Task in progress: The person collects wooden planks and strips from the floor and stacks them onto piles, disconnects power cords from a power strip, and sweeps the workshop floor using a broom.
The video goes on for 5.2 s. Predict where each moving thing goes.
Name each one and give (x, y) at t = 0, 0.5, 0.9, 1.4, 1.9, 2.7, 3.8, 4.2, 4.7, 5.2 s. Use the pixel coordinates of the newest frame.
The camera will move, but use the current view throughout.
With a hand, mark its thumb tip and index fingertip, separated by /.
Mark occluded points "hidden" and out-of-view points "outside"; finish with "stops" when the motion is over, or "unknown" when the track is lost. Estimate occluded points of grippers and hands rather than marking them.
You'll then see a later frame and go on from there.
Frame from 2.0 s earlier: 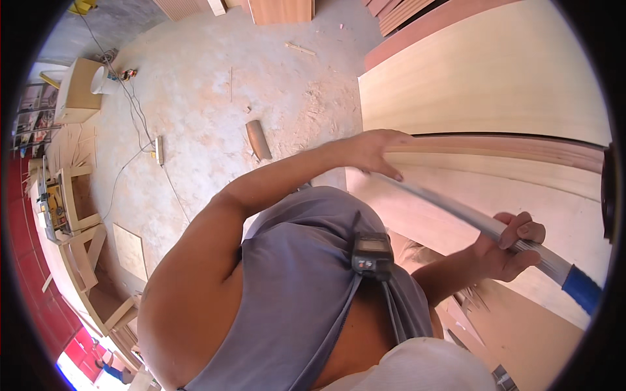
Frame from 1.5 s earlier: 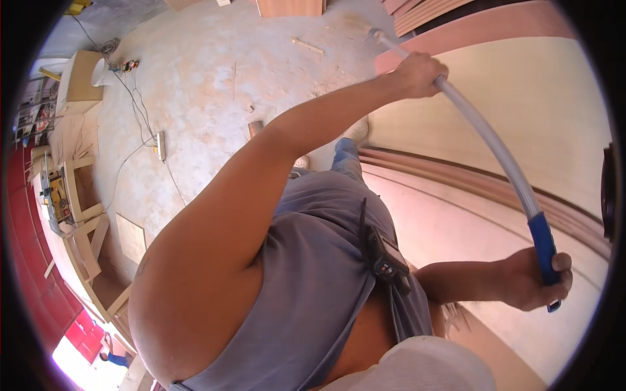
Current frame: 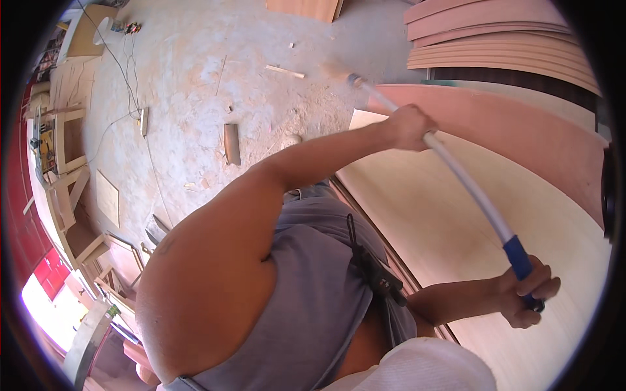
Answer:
straw broom with silver pole and blue grip: (403, 115) (332, 118) (345, 129) (270, 102) (244, 187) (228, 36) (252, 1) outside outside outside
left hand: (436, 146)/(424, 135) (353, 129)/(352, 118) (386, 151)/(382, 137) (305, 91)/(299, 87) (280, 161)/(273, 163) (265, 32)/(257, 29) (289, 16)/(283, 15) outside outside outside
right hand: (532, 319)/(534, 296) (439, 162)/(439, 159) (556, 281)/(555, 276) (325, 103)/(319, 101) (276, 179)/(272, 177) (272, 40)/(262, 35) outside unknown

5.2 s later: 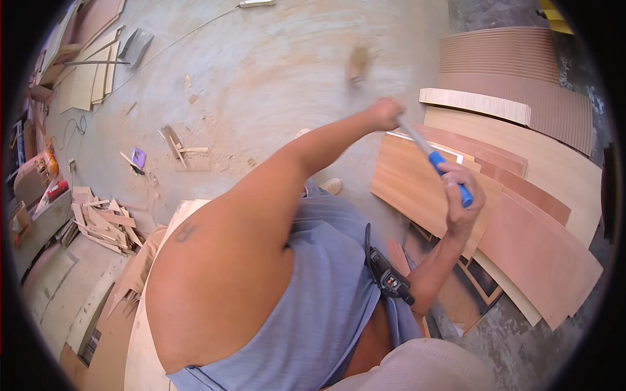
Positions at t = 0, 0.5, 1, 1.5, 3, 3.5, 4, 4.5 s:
straw broom with silver pole and blue grip: (391, 111) (325, 124) (426, 52) (425, 41) (265, 54) (425, 7) (333, 77) (346, 2)
left hand: (397, 124)/(397, 119) (353, 138)/(343, 133) (428, 73)/(428, 66) (444, 58)/(431, 55) (293, 58)/(280, 65) (450, 32)/(431, 25) (351, 88)/(343, 87) (371, 20)/(363, 17)
right hand: (449, 180)/(447, 178) (480, 190)/(473, 184) (461, 96)/(462, 91) (559, 108)/(545, 105) (323, 38)/(316, 39) (549, 73)/(543, 70) (420, 87)/(415, 89) (434, 19)/(431, 22)

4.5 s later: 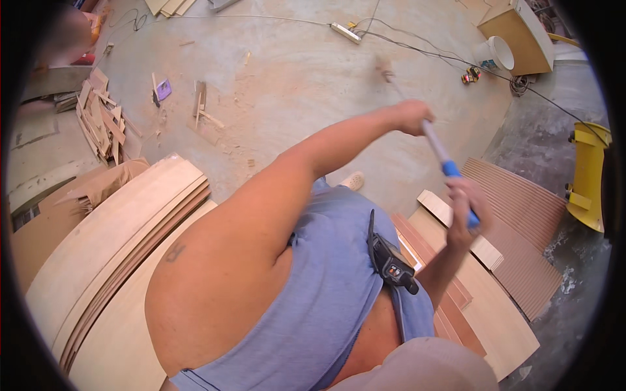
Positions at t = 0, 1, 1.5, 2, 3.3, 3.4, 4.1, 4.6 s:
straw broom with silver pole and blue grip: (416, 111) (288, 22) (303, 22) (304, 16) (305, 21) stops
white power strip: (345, 33) (345, 33) (345, 33) (345, 33) (342, 21) stops
black charger cord with yellow adapter: (411, 35) (411, 35) (411, 35) (411, 35) (404, 61) (401, 61) (407, 65) (451, 53)
thin black charger cord: (416, 48) (416, 48) (416, 48) (416, 48) (416, 48) (416, 48) (416, 48) (400, 44)
left hand: (423, 133)/(419, 127) (301, 23)/(291, 25) (313, 22)/(305, 25) (312, 13)/(305, 18) (341, 29)/(336, 31) (339, 29)/(334, 31) (336, 30)/(327, 32) (335, 28)/(328, 31)
right hand: (460, 191)/(455, 192) (419, 51)/(418, 55) outside (363, 19)/(366, 22) (346, 27)/(351, 31) (344, 25)/(350, 30) (349, 33)/(349, 35) (347, 30)/(350, 34)

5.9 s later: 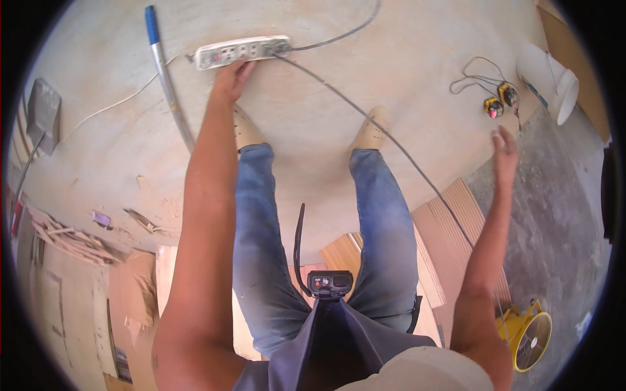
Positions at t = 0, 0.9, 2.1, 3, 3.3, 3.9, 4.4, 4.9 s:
straw broom with silver pole and blue grip: (174, 108) (186, 127) outside (429, 348) (426, 357) (474, 307) (479, 310) (408, 351)
white power strip: (243, 51) (254, 45) stops
left hand: (241, 55)/(241, 50) (193, 123)/(187, 123) (293, 340)/(285, 332) (422, 310)/(429, 306) (414, 343)/(418, 339) (469, 284)/(474, 278) (476, 281)/(478, 278) (401, 304)/(398, 303)
right hand: (496, 132)/(500, 127) (379, 147)/(383, 134) outside (404, 374)/(408, 374) outside (465, 332)/(468, 329) (464, 345)/(466, 342) (436, 352)/(436, 350)

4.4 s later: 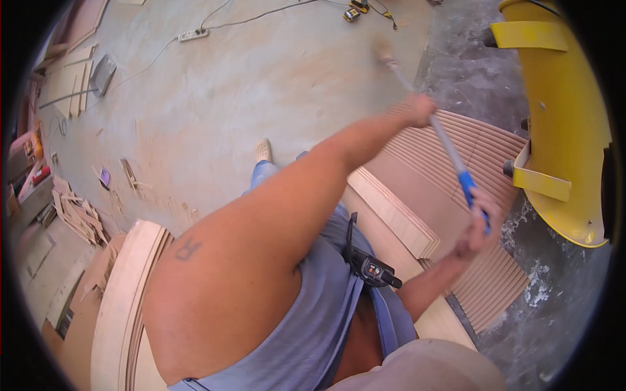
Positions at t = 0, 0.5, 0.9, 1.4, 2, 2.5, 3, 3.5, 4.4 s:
straw broom with silver pole and blue grip: (423, 106) (262, 155) (430, 172) (317, 170) (275, 125) (185, 145) (146, 115) (148, 125) (107, 122)
left hand: (430, 130)/(429, 124) (288, 158)/(281, 155) (429, 177)/(431, 170) (328, 172)/(325, 166) (318, 116)/(308, 109) (226, 126)/(222, 123) (217, 90)/(212, 86) (187, 112)/(182, 112) (141, 104)/(138, 102)
right hand: (483, 220)/(483, 210) (375, 213)/(370, 206) (469, 320)/(472, 311) (393, 223)/(387, 220) (413, 188)/(406, 181) (178, 182)/(178, 178) (107, 238)/(109, 230) (151, 129)/(149, 130) (82, 129)/(89, 124)

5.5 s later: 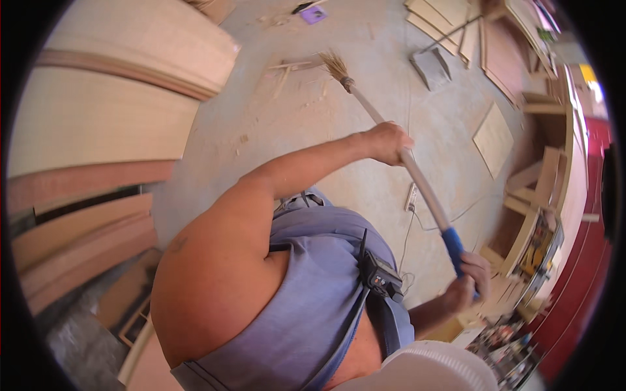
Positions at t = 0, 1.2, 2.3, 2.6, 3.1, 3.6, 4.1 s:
straw broom with silver pole and blue grip: (389, 135) (406, 148) (447, 112) (437, 173) (451, 106) (369, 217) (330, 179)
left hand: (407, 163)/(401, 153) (414, 131)/(415, 126) (438, 104)/(440, 98) (424, 166)/(421, 163) (440, 100)/(441, 97) (366, 198)/(365, 191) (348, 146)/(346, 143)
right hand: (467, 281)/(466, 267) (508, 190)/(504, 187) (535, 132)/(531, 130) (509, 133)/(504, 133) (529, 125)/(525, 124) (479, 178)/(473, 175) (403, 215)/(395, 221)

